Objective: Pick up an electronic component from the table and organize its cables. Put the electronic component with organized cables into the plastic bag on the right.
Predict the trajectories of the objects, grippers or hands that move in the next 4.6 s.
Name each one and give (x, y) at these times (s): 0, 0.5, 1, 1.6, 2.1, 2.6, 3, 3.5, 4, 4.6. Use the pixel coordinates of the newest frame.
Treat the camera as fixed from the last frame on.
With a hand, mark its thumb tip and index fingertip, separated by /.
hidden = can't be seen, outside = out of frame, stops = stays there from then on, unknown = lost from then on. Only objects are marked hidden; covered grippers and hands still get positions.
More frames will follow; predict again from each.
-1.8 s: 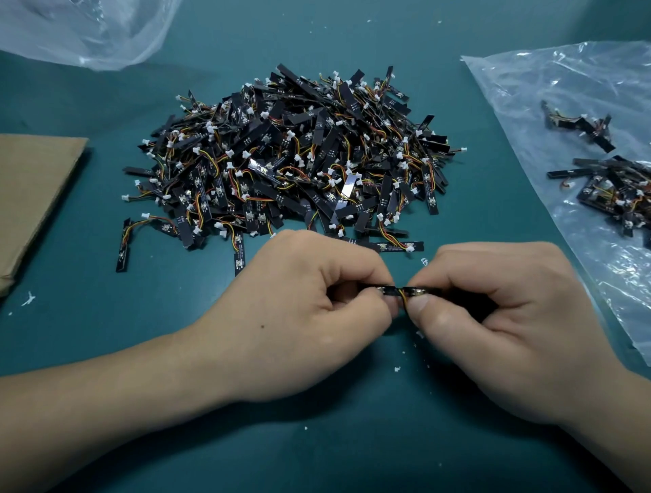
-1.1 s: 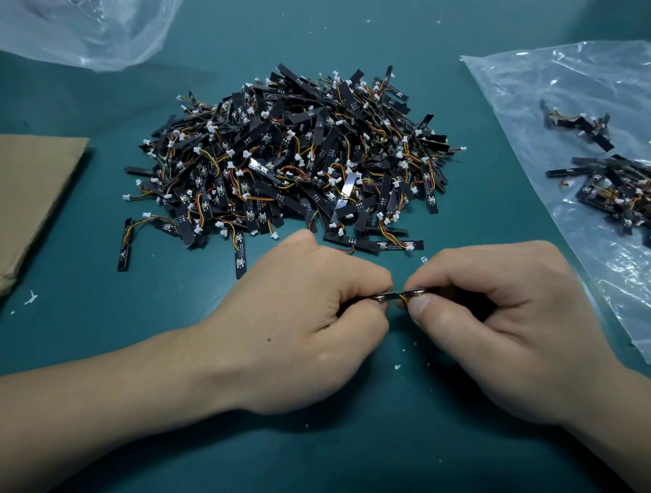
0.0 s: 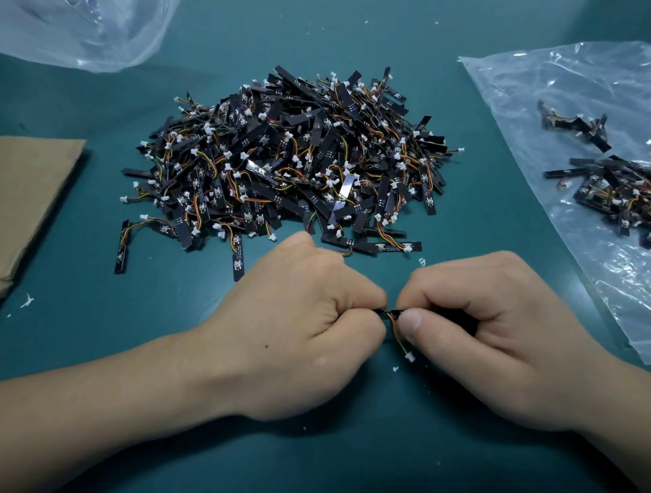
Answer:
black circuit strip with wires: (393, 314) (402, 308) (557, 76) (535, 95) stops
black circuit strip with wires: (396, 247) (396, 247) (396, 247) (392, 245) (390, 238) (424, 207) (421, 211) (405, 255) (403, 277) (396, 277)
left hand: (362, 305)/(326, 319) (382, 291)/(346, 328) (365, 265)/(392, 222) (367, 268)/(390, 225) (363, 244)/(380, 218) (354, 216)/(362, 212) (344, 218)/(354, 199) (373, 234)/(364, 277) (392, 278)/(395, 296) (384, 273)/(377, 299)
right hand: (403, 309)/(415, 340) (408, 298)/(468, 336) (518, 176)/(469, 180) (410, 259)/(408, 253) (408, 251)/(417, 278) (463, 224)/(430, 244) (450, 227)/(422, 231) (436, 256)/(417, 273) (424, 266)/(419, 305) (414, 268)/(404, 304)

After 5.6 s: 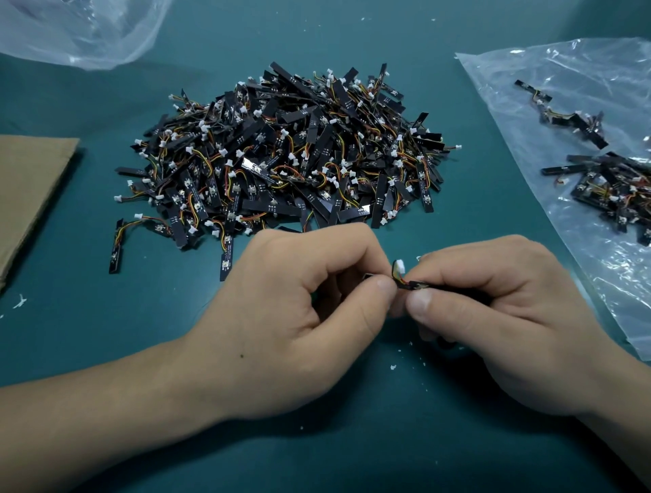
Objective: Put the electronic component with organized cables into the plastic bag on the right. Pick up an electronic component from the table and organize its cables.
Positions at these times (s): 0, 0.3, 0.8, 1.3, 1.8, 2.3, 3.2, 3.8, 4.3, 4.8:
black circuit strip with wires: (401, 284) (402, 285) (401, 285) (398, 287) (401, 278) (404, 285) (527, 103) stops
black circuit strip with wires: hidden hidden hidden hidden hidden hidden hidden (392, 257) (393, 245) (407, 261)
left hand: (400, 288)/(405, 294) (399, 290)/(399, 299) (397, 290)/(388, 295) (391, 284)/(369, 306) (389, 272)/(376, 304) (379, 275)/(362, 308) (336, 281)/(392, 276) (373, 255)/(385, 233) (378, 252)/(361, 182) (394, 253)/(389, 253)
right hand: (401, 289)/(396, 318) (407, 291)/(407, 323) (409, 292)/(411, 327) (406, 290)/(407, 326) (414, 266)/(396, 312) (410, 284)/(413, 320) (420, 249)/(403, 236) (397, 257)/(394, 271) (397, 263)/(396, 288) (424, 261)/(420, 293)

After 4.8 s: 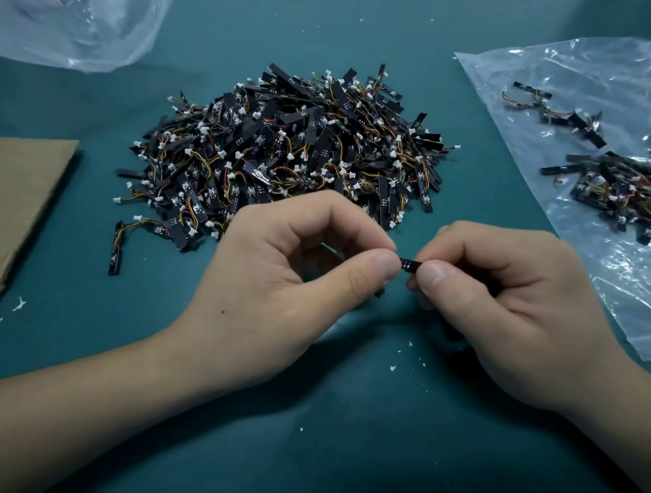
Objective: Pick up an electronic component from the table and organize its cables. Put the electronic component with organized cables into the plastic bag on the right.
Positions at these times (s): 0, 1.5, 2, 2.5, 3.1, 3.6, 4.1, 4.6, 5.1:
black circuit strip with wires: (408, 265) (407, 263) (409, 274) (410, 275) (409, 266) (407, 263) (539, 75) (469, 121) (469, 121)
left hand: (395, 258)/(389, 257) (402, 262)/(384, 267) (402, 267)/(386, 273) (404, 270)/(385, 275) (400, 263)/(386, 266) (396, 259)/(384, 264) (342, 249)/(370, 235) (347, 272)/(389, 232) (338, 263)/(384, 242)
right hand: (425, 265)/(422, 297) (423, 266)/(426, 274) (420, 275)/(427, 284) (419, 276)/(427, 286) (421, 270)/(426, 275) (414, 272)/(422, 272) (576, 144)/(519, 155) (389, 286)/(386, 268) (374, 310)/(378, 298)

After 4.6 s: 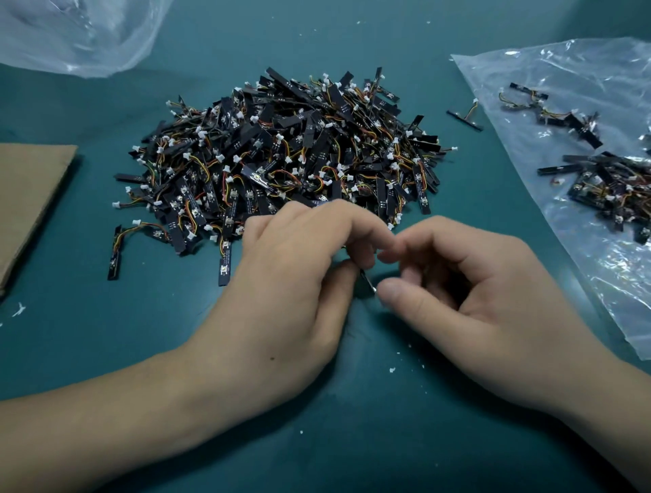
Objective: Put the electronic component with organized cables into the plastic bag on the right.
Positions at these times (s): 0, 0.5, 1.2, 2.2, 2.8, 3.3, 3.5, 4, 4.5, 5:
black circuit strip with wires: (367, 281) (362, 282) (370, 284) (389, 262) (382, 271) (383, 272) (387, 275) (399, 271) (579, 142) (579, 142)
left hand: (345, 272)/(386, 233) (336, 264)/(381, 243) (378, 288)/(397, 246) (377, 259)/(374, 274) (376, 269)/(367, 281) (380, 266)/(362, 279) (384, 266)/(367, 283) (379, 235)/(396, 225) (381, 302)/(389, 289) (377, 299)/(384, 233)
right hand: (386, 286)/(383, 268) (372, 310)/(375, 299) (390, 286)/(386, 271) (408, 264)/(399, 291) (402, 271)/(390, 294) (398, 272)/(391, 301) (400, 276)/(400, 310) (404, 284)/(436, 328) (410, 254)/(384, 238) (409, 255)/(393, 232)

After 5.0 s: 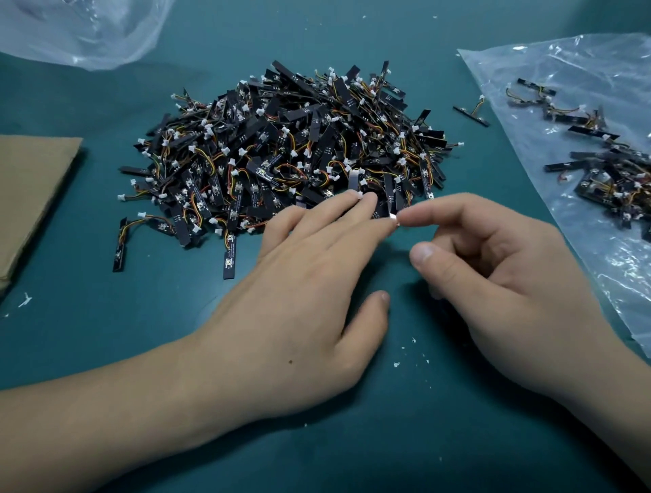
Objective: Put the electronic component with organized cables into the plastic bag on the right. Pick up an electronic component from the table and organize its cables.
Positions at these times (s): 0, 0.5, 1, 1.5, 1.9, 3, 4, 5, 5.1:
black circuit strip with wires: hidden (396, 239) (403, 248) (406, 238) (405, 264) (395, 264) (399, 267) (546, 176) (563, 165)
left hand: (383, 294)/(390, 228) (383, 270)/(399, 211) (391, 243)/(387, 236) (369, 220)/(394, 216) (386, 252)/(391, 280) (389, 263)/(391, 291) (386, 264)/(388, 288) (377, 213)/(342, 285) (369, 207)/(347, 277)
right hand: (416, 250)/(400, 227) (407, 250)/(411, 263) (412, 256)/(411, 265) (437, 232)/(440, 279) (419, 262)/(415, 290) (412, 269)/(408, 315) (418, 272)/(412, 317) (499, 177)/(481, 199) (442, 214)/(450, 232)

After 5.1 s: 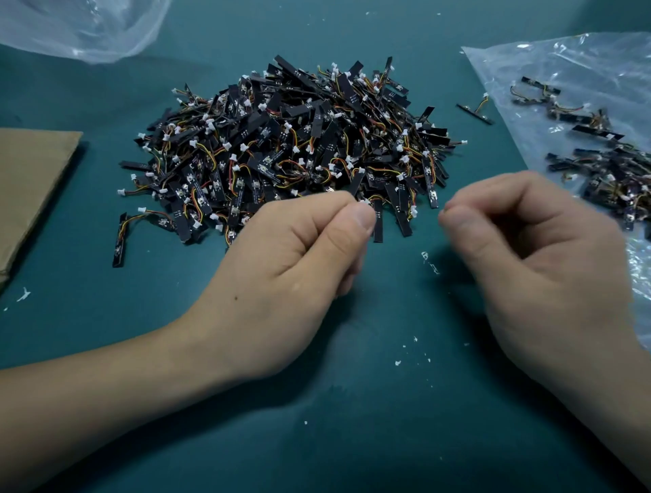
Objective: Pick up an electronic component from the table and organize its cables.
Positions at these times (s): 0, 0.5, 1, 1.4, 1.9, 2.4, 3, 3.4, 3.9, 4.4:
black circuit strip with wires: (400, 211) (400, 211) (424, 211) (402, 248) (384, 218) (406, 258) (419, 268) (412, 270) (413, 269) (422, 265)
left hand: (371, 203)/(348, 274) (343, 242)/(376, 269) (373, 202)/(344, 279) (412, 260)/(408, 250) (382, 233)/(374, 273) (404, 271)/(390, 294) (421, 273)/(398, 298) (407, 266)/(378, 291) (409, 269)/(382, 296) (410, 255)/(402, 267)
right hand: (445, 211)/(453, 230) (406, 255)/(383, 232) (440, 224)/(451, 216) (423, 231)/(413, 237) (433, 229)/(458, 233) (428, 243)/(443, 295) (433, 250)/(425, 300) (423, 252)/(413, 301) (427, 247)/(416, 300) (439, 242)/(429, 300)

